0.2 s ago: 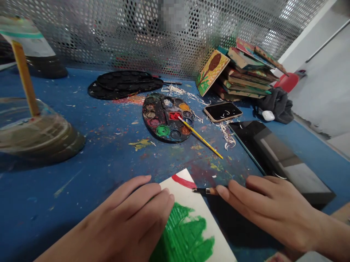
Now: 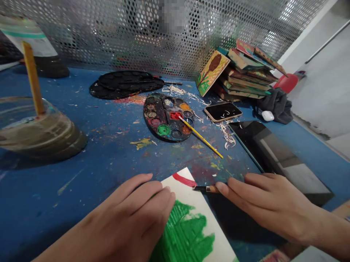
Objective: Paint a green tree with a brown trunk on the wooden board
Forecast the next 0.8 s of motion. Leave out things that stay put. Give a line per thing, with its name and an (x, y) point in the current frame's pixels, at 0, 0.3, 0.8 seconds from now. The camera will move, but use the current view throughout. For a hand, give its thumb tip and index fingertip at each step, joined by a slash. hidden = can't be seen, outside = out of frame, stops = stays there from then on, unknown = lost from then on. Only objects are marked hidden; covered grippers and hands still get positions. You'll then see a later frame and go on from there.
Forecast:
left hand: (158, 228)/(180, 207) (152, 223)/(181, 210) (159, 231)/(184, 213)

